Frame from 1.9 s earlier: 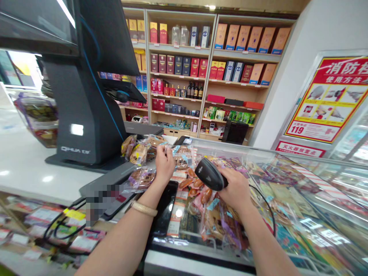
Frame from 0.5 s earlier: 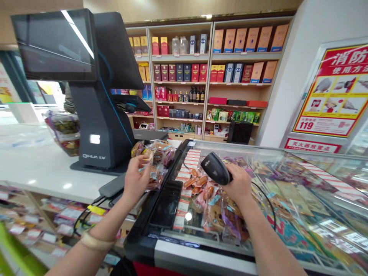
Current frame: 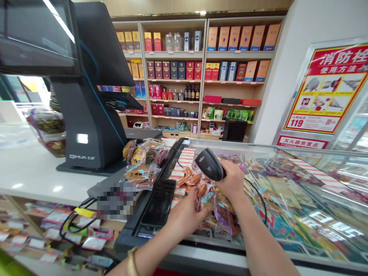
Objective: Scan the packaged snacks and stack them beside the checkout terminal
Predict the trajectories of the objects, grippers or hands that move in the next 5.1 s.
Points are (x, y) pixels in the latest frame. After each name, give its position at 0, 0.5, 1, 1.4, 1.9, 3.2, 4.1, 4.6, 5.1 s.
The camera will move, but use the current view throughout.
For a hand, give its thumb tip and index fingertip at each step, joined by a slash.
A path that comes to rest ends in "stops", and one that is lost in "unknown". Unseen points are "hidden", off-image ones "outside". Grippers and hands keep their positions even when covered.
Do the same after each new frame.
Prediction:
black handheld barcode scanner: (209, 165) (208, 165) (199, 180) (198, 182) (201, 177) (214, 164) (199, 180) (202, 178) (209, 169)
clear snack packet with blue label: (207, 209) (200, 209) (157, 171) (153, 171) (129, 173) (124, 175) stops
clear snack packet with yellow label: hidden hidden hidden hidden hidden (205, 179) (162, 166) (126, 162) (121, 169)
left hand: (208, 211)/(201, 193) (196, 199)/(191, 195) (153, 176)/(143, 175) (148, 176)/(139, 175) (117, 169)/(112, 164) (204, 178)/(206, 174) (162, 176)/(161, 168) (123, 166)/(118, 160) (182, 197)/(186, 184)
right hand: (212, 172)/(213, 166) (211, 172)/(212, 166) (206, 183)/(202, 179) (207, 185)/(202, 182) (208, 181)/(204, 176) (218, 172)/(216, 166) (207, 185)/(202, 181) (209, 183)/(204, 178) (211, 175)/(211, 169)

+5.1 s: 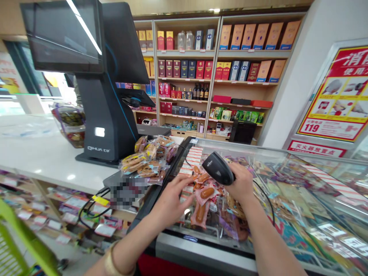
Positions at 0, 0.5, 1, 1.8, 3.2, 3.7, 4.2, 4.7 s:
black handheld barcode scanner: (218, 169) (221, 166) (227, 163) (205, 183) (222, 167) (221, 166) (226, 165) (204, 183)
clear snack packet with blue label: (231, 205) (231, 205) (224, 194) (168, 171) (135, 162) stops
purple-edged snack packet: (234, 225) (234, 225) (234, 225) (234, 225) (234, 225) (238, 221) (201, 191) (178, 177)
left hand: (191, 194)/(195, 181) (234, 204)/(227, 191) (222, 198)/(211, 178) (169, 177)/(163, 172) (200, 200)/(203, 182) (241, 243)/(227, 196) (197, 198)/(187, 194) (180, 184)/(169, 188)
right hand: (220, 175)/(220, 169) (226, 173)/(224, 168) (230, 171)/(230, 167) (212, 187)/(207, 182) (223, 173)/(224, 168) (226, 173)/(224, 168) (228, 172)/(227, 168) (209, 187)/(207, 183)

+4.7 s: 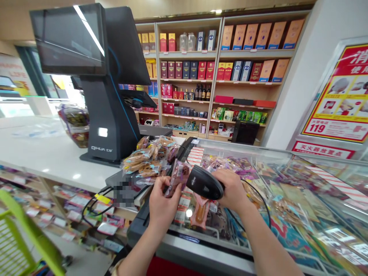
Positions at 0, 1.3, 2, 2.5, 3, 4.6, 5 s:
black handheld barcode scanner: (204, 183) (227, 165) (240, 159) (234, 161) (231, 162) (224, 167) (241, 157)
purple-edged snack packet: (178, 177) hidden (138, 145) (138, 145) (138, 145) hidden hidden
purple-edged snack packet: hidden (211, 168) (219, 168) (220, 176) (215, 175) (141, 141) (145, 139)
right hand: (209, 187)/(207, 184) (230, 171)/(230, 169) (240, 167)/(243, 166) (235, 169)/(236, 165) (233, 169)/(234, 165) (230, 173)/(227, 167) (247, 166)/(243, 160)

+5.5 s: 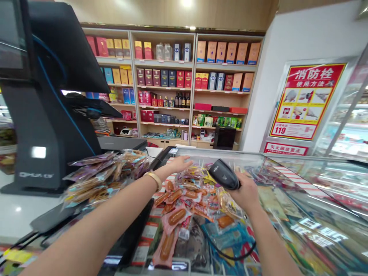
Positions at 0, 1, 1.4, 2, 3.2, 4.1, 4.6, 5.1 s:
black handheld barcode scanner: (223, 175) (211, 186) (201, 193) (208, 187) (213, 183) (212, 183) (215, 181) (216, 180)
clear snack packet with yellow label: (193, 173) (178, 176) (174, 177) (103, 158) (96, 161) hidden hidden hidden
purple-edged snack packet: hidden (191, 174) (191, 174) (191, 174) (191, 171) (99, 159) (93, 158) (93, 158)
left hand: (193, 162)/(190, 159) (172, 189)/(186, 166) (165, 189)/(182, 165) (111, 158)/(101, 153) (181, 177)/(190, 159) (103, 152)/(96, 151) (169, 181)/(172, 165) (190, 191)/(191, 172)
right hand: (228, 183)/(225, 176) (219, 192)/(213, 188) (209, 198)/(206, 195) (216, 194)/(210, 188) (220, 191)/(217, 189) (220, 191)/(214, 184) (224, 189)/(218, 184) (225, 190)/(220, 186)

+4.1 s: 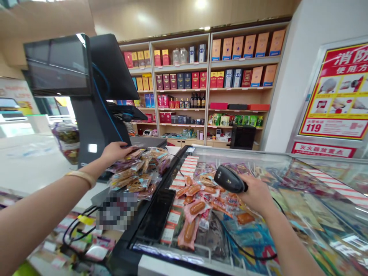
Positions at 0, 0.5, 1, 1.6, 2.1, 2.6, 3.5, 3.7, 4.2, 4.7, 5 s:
clear snack packet with blue label: hidden (209, 178) (210, 175) (207, 172) (175, 149) (133, 151) (129, 148) (129, 148) (129, 148) hidden hidden
purple-edged snack packet: hidden hidden hidden hidden hidden (203, 173) (207, 168) (202, 166) (201, 168) (146, 141) (141, 146)
left hand: (135, 148)/(129, 147) (188, 175)/(191, 161) (207, 187)/(208, 169) (201, 182)/(208, 163) (175, 157)/(170, 143) (141, 142)/(134, 141) (204, 175)/(200, 162) (200, 168)/(200, 160) (196, 168)/(196, 159) (141, 146)/(139, 138) (138, 151)/(138, 142)
right hand: (238, 188)/(232, 181) (242, 187)/(236, 181) (243, 187)/(239, 184) (235, 192)/(232, 188) (236, 192)/(230, 188) (239, 189)/(233, 184) (239, 186)/(234, 182) (238, 187)/(235, 182) (237, 189)/(233, 186) stops

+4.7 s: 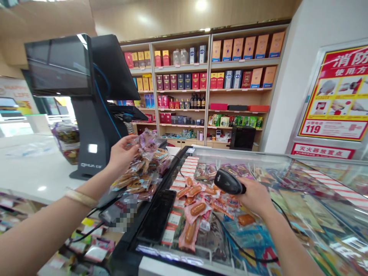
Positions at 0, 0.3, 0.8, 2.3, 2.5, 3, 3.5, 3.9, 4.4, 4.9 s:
black handheld barcode scanner: (228, 182) (229, 183) (263, 177) (294, 232) (285, 232) (293, 240) (294, 244) (295, 247) (302, 247) (314, 250)
clear snack packet with yellow label: hidden hidden (253, 201) (252, 198) (249, 197) (187, 159) (154, 171) (158, 165) (161, 171) (168, 170)
left hand: (142, 146)/(140, 138) (138, 151)/(139, 142) (171, 163)/(171, 151) (242, 206)/(249, 182) (239, 206)/(248, 182) (188, 170)/(186, 154) (152, 178)/(154, 165) (157, 173)/(156, 163) (162, 176)/(160, 169) (165, 176)/(165, 172)
right hand: (237, 191)/(232, 187) (238, 192)/(232, 186) (272, 191)/(265, 185) (320, 256)/(303, 244) (311, 253)/(293, 239) (319, 259)/(296, 242) (321, 263)/(296, 242) (324, 265)/(297, 244) (329, 268)/(302, 244) (340, 272)/(313, 247)

